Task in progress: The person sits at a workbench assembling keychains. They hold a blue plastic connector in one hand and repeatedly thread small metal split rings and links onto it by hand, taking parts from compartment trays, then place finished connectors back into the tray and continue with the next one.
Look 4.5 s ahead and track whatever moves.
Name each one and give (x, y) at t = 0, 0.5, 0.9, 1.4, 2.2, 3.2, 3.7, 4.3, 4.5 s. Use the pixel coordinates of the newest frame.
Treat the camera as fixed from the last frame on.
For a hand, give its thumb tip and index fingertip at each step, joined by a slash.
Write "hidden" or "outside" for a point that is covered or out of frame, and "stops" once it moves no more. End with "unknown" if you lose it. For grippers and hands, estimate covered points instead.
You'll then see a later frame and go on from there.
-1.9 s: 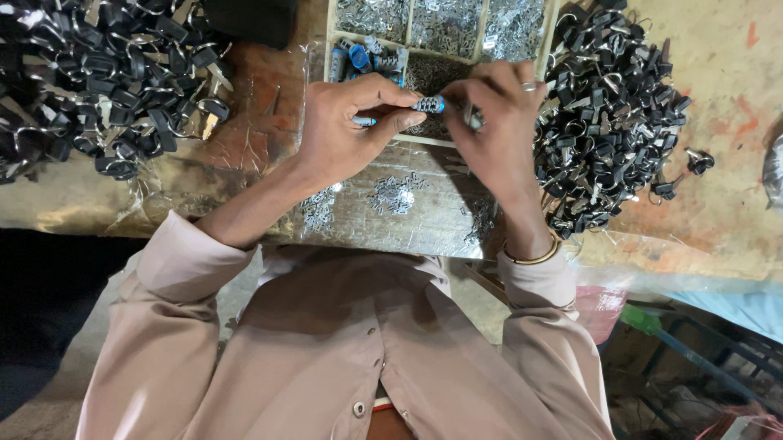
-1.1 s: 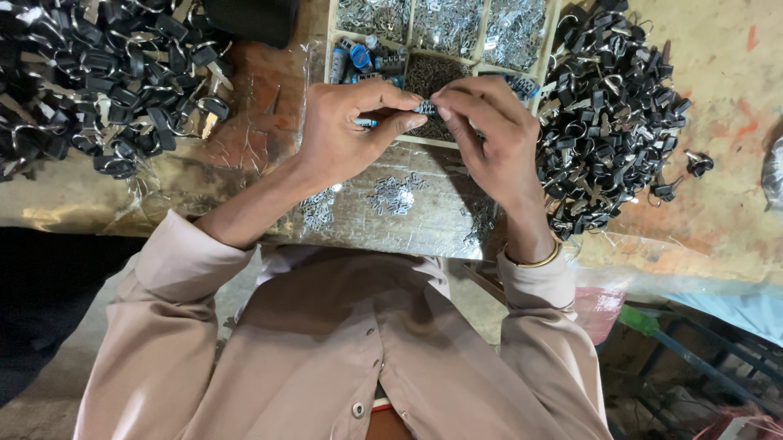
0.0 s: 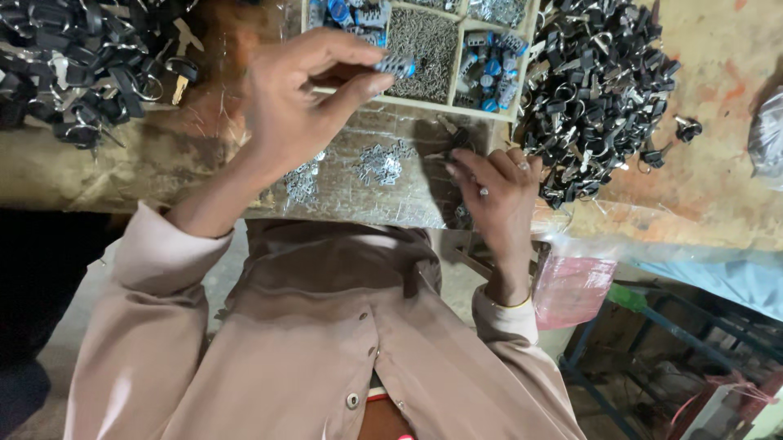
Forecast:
blue-capped slotted cylinder: (395, 67) (344, 209) (364, 221) (371, 213) (373, 213) (370, 218) (370, 218) (364, 222) (348, 220)
left hand: (381, 76)/(375, 57) (337, 218)/(328, 201) (356, 231)/(353, 216) (357, 228)/(358, 211) (361, 228)/(361, 214) (363, 230)/(359, 213) (363, 231)/(358, 215) (354, 237)/(351, 223) (341, 233)/(336, 219)
right hand: (446, 171)/(454, 156) (388, 231)/(417, 186) (398, 234)/(401, 225) (391, 223)/(396, 203) (382, 225)/(392, 205) (392, 230)/(397, 224) (390, 224)/(390, 215) (370, 232)/(370, 217) (366, 232)/(371, 204)

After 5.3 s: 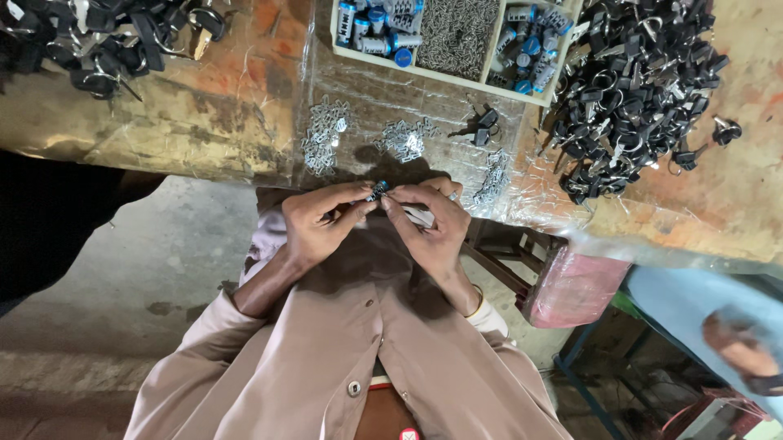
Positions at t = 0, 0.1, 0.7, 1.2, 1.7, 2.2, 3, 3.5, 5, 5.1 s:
blue-capped slotted cylinder: (378, 191) (377, 191) (368, 192) (370, 191) (368, 188) (363, 192) (302, 187) (317, 190) (390, 192) (390, 192)
left hand: (366, 204)/(364, 187) (365, 204)/(363, 188) (361, 204)/(356, 189) (363, 204)/(359, 189) (353, 205)/(353, 188) (349, 207)/(349, 191) (299, 203)/(286, 190) (312, 206)/(304, 191) (382, 204)/(377, 188) (382, 204)/(377, 187)
right hand: (388, 201)/(399, 189) (384, 202)/(398, 186) (390, 206)/(414, 169) (394, 225)/(396, 217) (372, 202)/(381, 181) (369, 207)/(378, 183) (331, 211)/(333, 169) (356, 214)/(361, 207) (447, 201)/(481, 176) (445, 208)/(488, 178)

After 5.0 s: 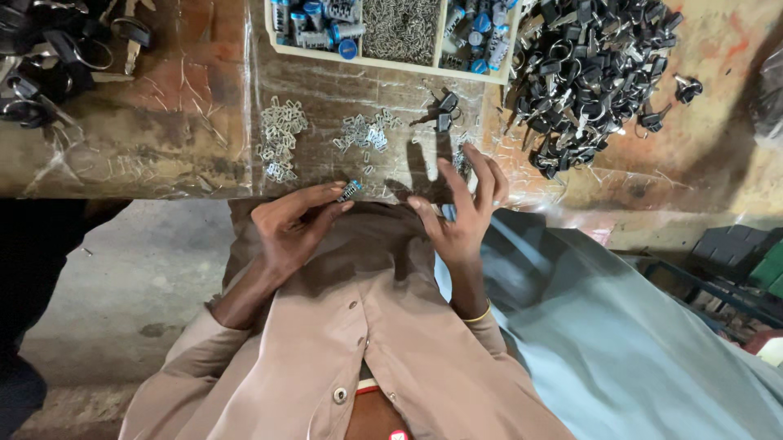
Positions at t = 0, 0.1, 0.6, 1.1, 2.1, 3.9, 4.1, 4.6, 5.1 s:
blue-capped slotted cylinder: (349, 191) (350, 190) (350, 192) (346, 193) (355, 215) hidden hidden hidden hidden
black-headed keys on a ring: hidden hidden hidden hidden hidden hidden hidden (610, 84) (463, 115)
left hand: (343, 204)/(334, 188) (343, 203)/(334, 187) (344, 207)/(335, 190) (340, 207)/(332, 191) (344, 231)/(346, 218) (360, 226)/(354, 217) (360, 230)/(356, 217) (368, 183)/(374, 166) outside
right hand: (409, 194)/(440, 164) (408, 200)/(447, 165) (400, 198)/(408, 196) (397, 194)/(399, 186) (353, 233)/(360, 213) outside (555, 46)/(571, 11) (600, 100)/(620, 75) (454, 133)/(463, 118)

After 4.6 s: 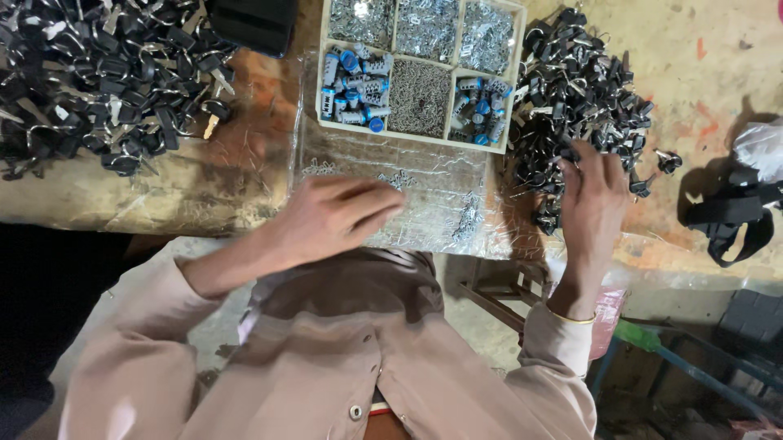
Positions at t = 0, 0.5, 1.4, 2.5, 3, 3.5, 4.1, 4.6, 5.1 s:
blue-capped slotted cylinder: hidden hidden (408, 89) (405, 127) stops
black-headed keys on a ring: (570, 153) (463, 171) hidden hidden hidden hidden hidden hidden hidden
left hand: (394, 213)/(399, 201) (458, 95)/(478, 83) (407, 95)/(416, 73) (400, 138)/(399, 117) (399, 140)/(396, 123) stops
right hand: (564, 163)/(576, 146) (456, 184)/(462, 172) (427, 120)/(434, 110) (418, 129)/(422, 119) (414, 135)/(417, 124) (421, 122)/(425, 115) (414, 130)/(415, 120) stops

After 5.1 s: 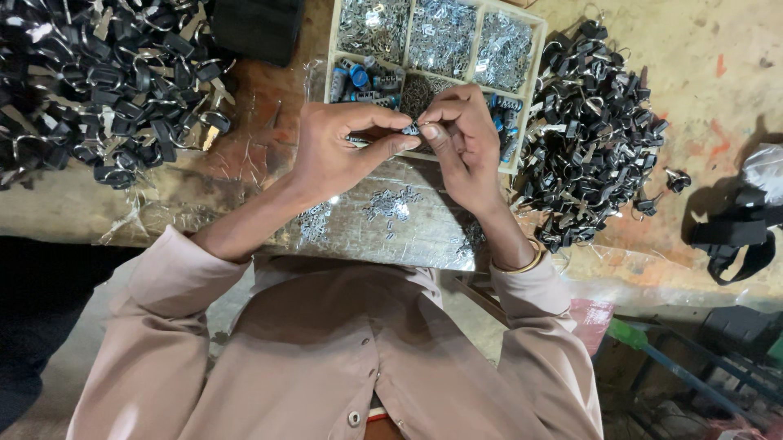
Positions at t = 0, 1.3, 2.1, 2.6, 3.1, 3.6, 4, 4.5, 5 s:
blue-capped slotted cylinder: hidden hidden hidden (478, 136) (470, 136) (463, 135) (462, 129) (461, 122) hidden
right hand: (425, 127)/(427, 119) (423, 142)/(421, 126) (429, 127)/(425, 114) (442, 115)/(444, 107) (424, 129)/(416, 116) (434, 116)/(432, 100) (444, 108)/(450, 103) (433, 117)/(427, 114) (427, 120)/(426, 114)

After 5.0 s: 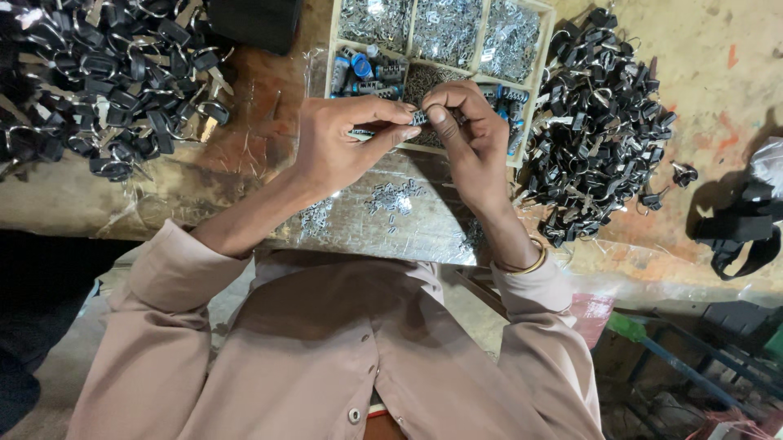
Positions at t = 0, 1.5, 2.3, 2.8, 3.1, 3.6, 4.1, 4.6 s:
blue-capped slotted cylinder: (418, 117) (410, 122) (305, 246) (319, 261) (324, 260) (324, 259) (337, 264) (364, 259)
left hand: (409, 128)/(408, 116) (398, 130)/(391, 117) (299, 255)/(287, 238) (317, 272)/(306, 257) (321, 272)/(312, 258) (320, 271)/(311, 258) (335, 274)/(326, 261) (359, 271)/(354, 257)
right hand: (431, 114)/(430, 107) (468, 202)/(473, 189) (342, 256)/(358, 214) (340, 263)/(353, 219) (340, 272)/(355, 231) (351, 272)/(357, 239) (372, 275)/(365, 266) (390, 270)/(389, 263)

